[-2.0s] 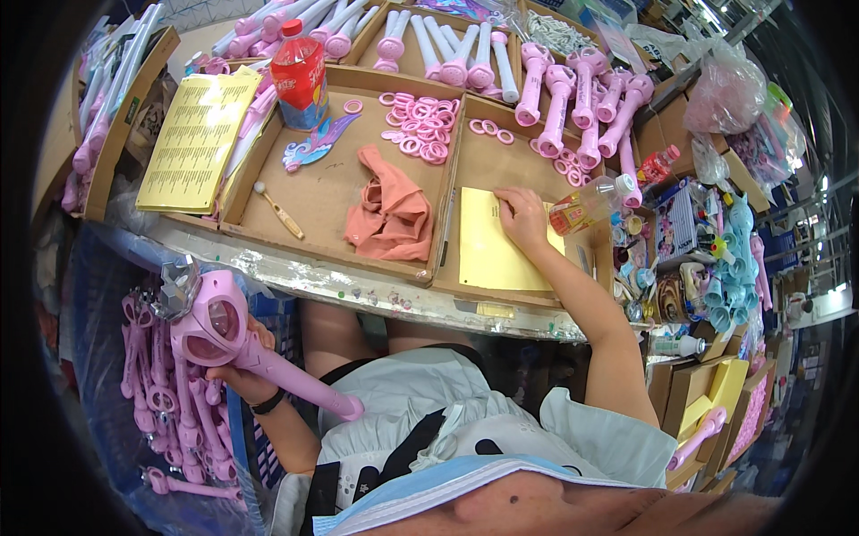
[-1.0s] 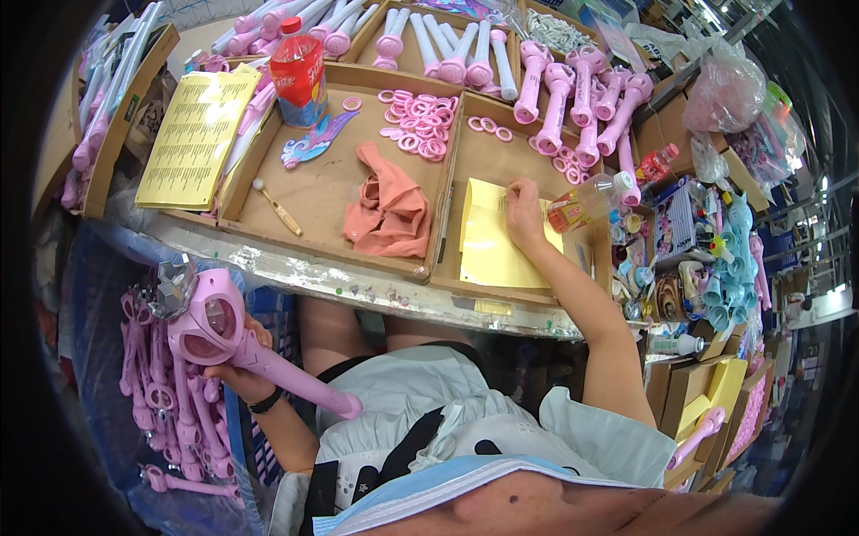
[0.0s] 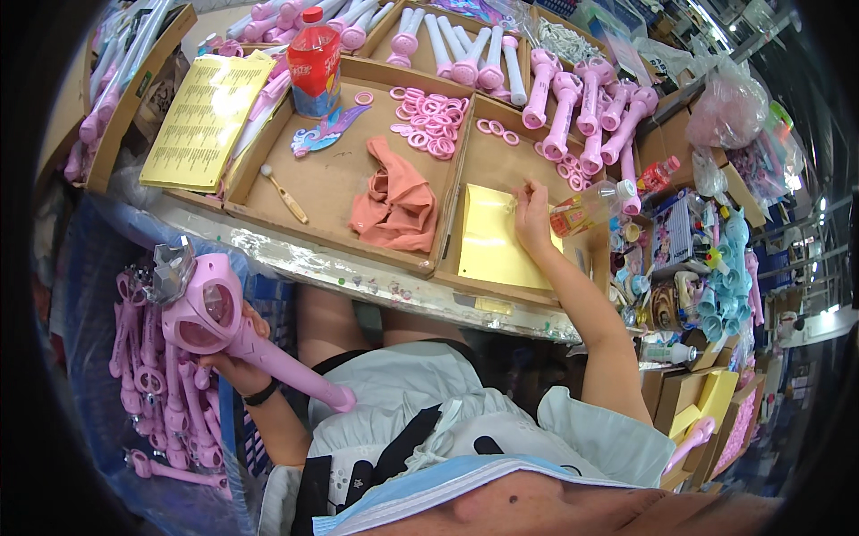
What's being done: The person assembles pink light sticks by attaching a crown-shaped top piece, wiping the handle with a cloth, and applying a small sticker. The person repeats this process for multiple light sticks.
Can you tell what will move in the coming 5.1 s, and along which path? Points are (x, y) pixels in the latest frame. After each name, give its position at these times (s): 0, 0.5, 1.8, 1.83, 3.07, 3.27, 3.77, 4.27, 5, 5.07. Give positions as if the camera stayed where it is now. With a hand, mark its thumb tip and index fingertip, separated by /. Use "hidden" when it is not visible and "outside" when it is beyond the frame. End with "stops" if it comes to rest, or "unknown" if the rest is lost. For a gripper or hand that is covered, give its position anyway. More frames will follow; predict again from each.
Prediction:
pink light stick with silver crown: (246, 343) (244, 351) (272, 348) stops
clear printed sticker: (518, 197) (533, 181) (344, 309) (344, 310) (342, 308) (342, 308) (341, 307) stops
left hand: (198, 369)/(234, 300) (260, 381)/(269, 330) (292, 349)/(267, 317) (292, 350)/(267, 317) unknown
right hand: (520, 195)/(522, 186) (543, 178)/(538, 172) (361, 295)/(352, 282) (361, 295)/(352, 283) unknown

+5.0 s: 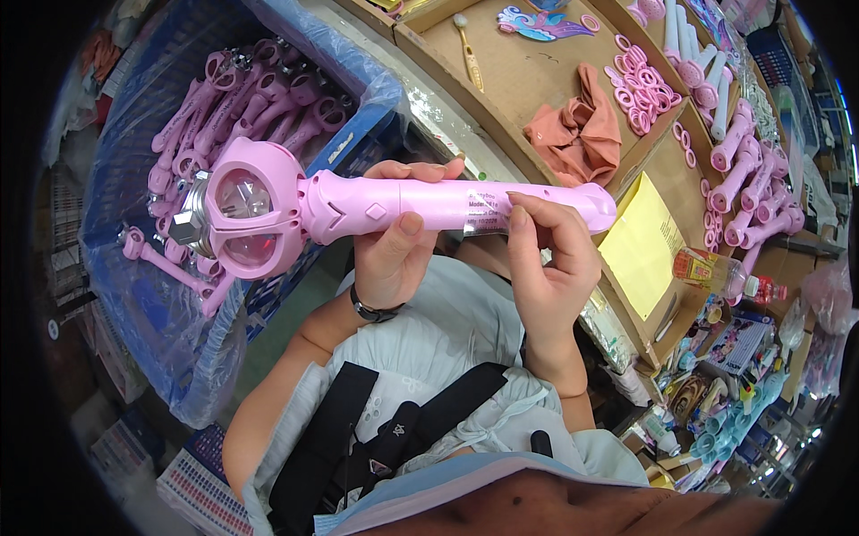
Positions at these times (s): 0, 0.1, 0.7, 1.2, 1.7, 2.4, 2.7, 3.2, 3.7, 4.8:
pink light stick with silver crown: (392, 206) (392, 206) (377, 208) (476, 79) (480, 80) (442, 105) (476, 93) (449, 101) (497, 103) (328, 232)
clear printed sticker: (485, 210) (485, 210) (471, 203) (486, 179) (486, 187) (450, 201) (480, 186) (465, 193) (507, 181) hidden
left hand: (414, 222)/(402, 165) (415, 222)/(403, 166) (399, 227)/(375, 168) (455, 128)/(460, 81) (496, 166)/(444, 90) (454, 158)/(540, 161) (465, 163)/(490, 139) (448, 128)/(491, 158) (496, 146)/(501, 137) (214, 181)/(225, 184)
right hand: (514, 214)/(517, 197) (512, 216)/(516, 197) (547, 199)/(603, 175) (460, 245)/(490, 209) (454, 243)/(491, 207) (426, 284)/(446, 239) (445, 259)/(480, 218) (448, 258)/(482, 221) (470, 242)/(491, 207) (763, 174)/(765, 177)

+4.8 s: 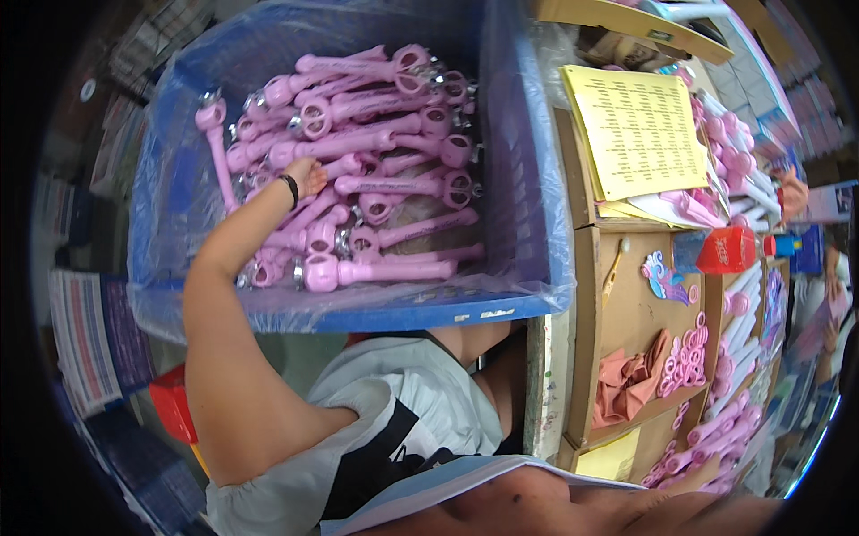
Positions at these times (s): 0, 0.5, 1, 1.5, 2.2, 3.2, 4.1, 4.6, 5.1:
pink light stick with silver crown: (352, 163) (405, 138) (333, 159) (629, 381) (597, 372) (578, 342) (577, 341) (579, 343) (585, 346)
left hand: (324, 150)/(330, 160) (356, 118)/(365, 131) (318, 269)/(309, 201) (492, 449)/(541, 393) (475, 448)/(523, 396) (473, 429)/(511, 372) (475, 429)/(508, 375) (476, 430)/(511, 378) (479, 430)/(516, 382)
right hand: (720, 452)/(720, 453) (655, 458)/(663, 452) (592, 419)/(601, 414) (553, 430)/(606, 394) (545, 427)/(590, 412) outside outside outside/(439, 529) (561, 493)/(566, 479)

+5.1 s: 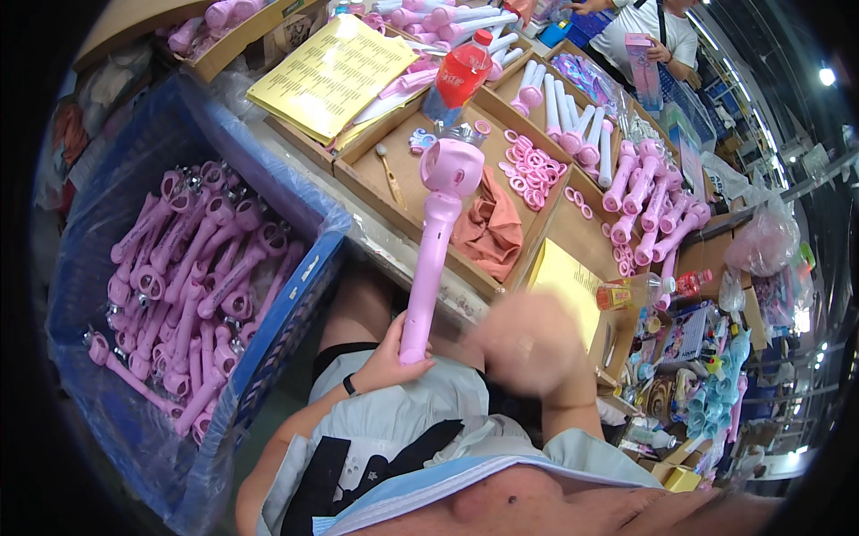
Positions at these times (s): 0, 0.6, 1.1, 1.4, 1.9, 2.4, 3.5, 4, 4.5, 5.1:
pink light stick with silver crown: (436, 239) (436, 236) (436, 244) (436, 245) (436, 247) (437, 247) (435, 259) (452, 258) (456, 256) (447, 250)
salmon cloth: (490, 225) (490, 223) (481, 229) (471, 227) (466, 238) (473, 265) (465, 249) (464, 275) (478, 262) (486, 251)
left hand: (431, 366)/(416, 310) (431, 367)/(415, 311) (433, 373)/(416, 315) (431, 371)/(414, 310) (430, 371)/(412, 310) (430, 369)/(413, 310) (393, 359)/(439, 336) (443, 380)/(423, 311) (442, 378)/(419, 306) (430, 372)/(424, 315)
right hand: (494, 335)/(482, 322) (502, 167)/(496, 166) (454, 260)/(453, 252) (438, 247)/(440, 240) (440, 252)/(442, 245) (422, 321)/(418, 316) (435, 270)/(436, 263) (460, 259)/(461, 256) (473, 218)/(475, 214) (513, 213)/(515, 206)

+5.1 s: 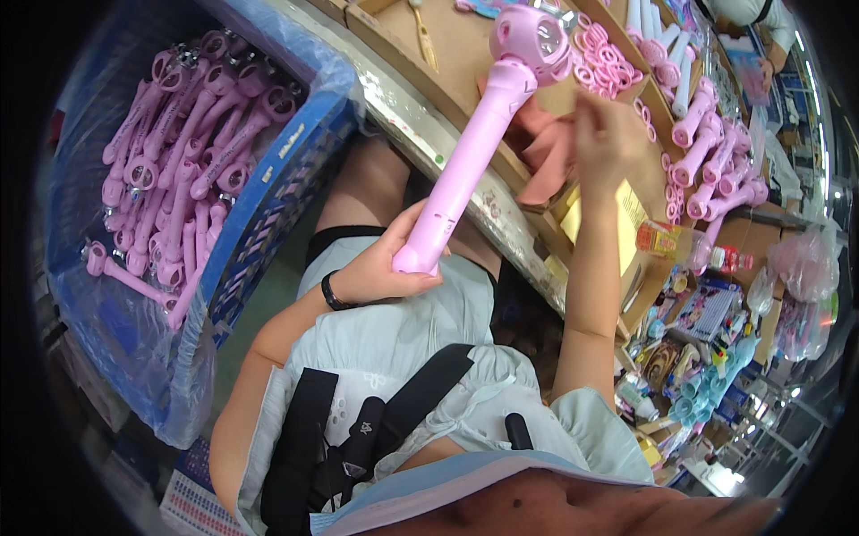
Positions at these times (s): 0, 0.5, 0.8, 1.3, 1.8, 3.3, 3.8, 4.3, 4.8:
pink light stick with silver crown: (483, 131) (397, 122) (403, 123) (423, 130) (423, 131) (424, 128) (399, 126) (427, 130) (388, 171)
salmon cloth: (545, 150) (543, 116) stops
small wooden brush: (423, 33) (432, 60) (438, 81) (451, 125) (448, 123) (438, 226) (501, 44) stops
left hand: (433, 284)/(440, 208) (337, 267)/(391, 250) (341, 236)/(406, 220) (348, 238)/(417, 223) (352, 240)/(421, 222) (355, 223)/(424, 223) (340, 196)/(364, 237) (371, 196)/(428, 226) (340, 181)/(418, 138)
right hand: (578, 107)/(583, 99) (431, 44)/(446, 23) (531, 32)/(526, 35) (478, 156)/(470, 133) (470, 157)/(458, 139) (474, 229)/(465, 206) (492, 133)/(496, 98) (412, 157)/(400, 145) (397, 246)/(393, 207)

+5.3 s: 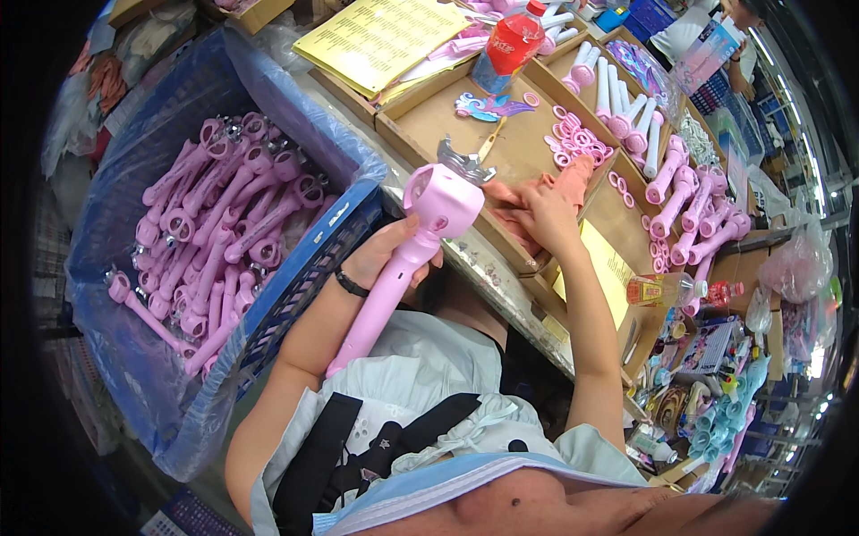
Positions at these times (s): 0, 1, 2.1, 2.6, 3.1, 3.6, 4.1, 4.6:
pink light stick with silver crown: (409, 259) (421, 269) (416, 267) (422, 264) (430, 280) stops
salmon cloth: (544, 201) (532, 196) (537, 170) (526, 178) stops
small thin metal tool: hidden hidden hidden hidden (555, 309) (521, 238) (520, 238) (508, 254)
left hand: (410, 212)/(436, 245) (414, 222)/(457, 255) (413, 222)/(446, 249) (425, 216)/(457, 258) (435, 227)/(468, 267) (427, 226)/(464, 266) (430, 229)/(466, 260) (434, 231)/(468, 263)
right hand: (529, 195)/(531, 182) (554, 186)/(552, 171) (570, 186)/(572, 174) (536, 337)/(554, 323) (549, 316)/(558, 308) (517, 249)/(527, 243) stops

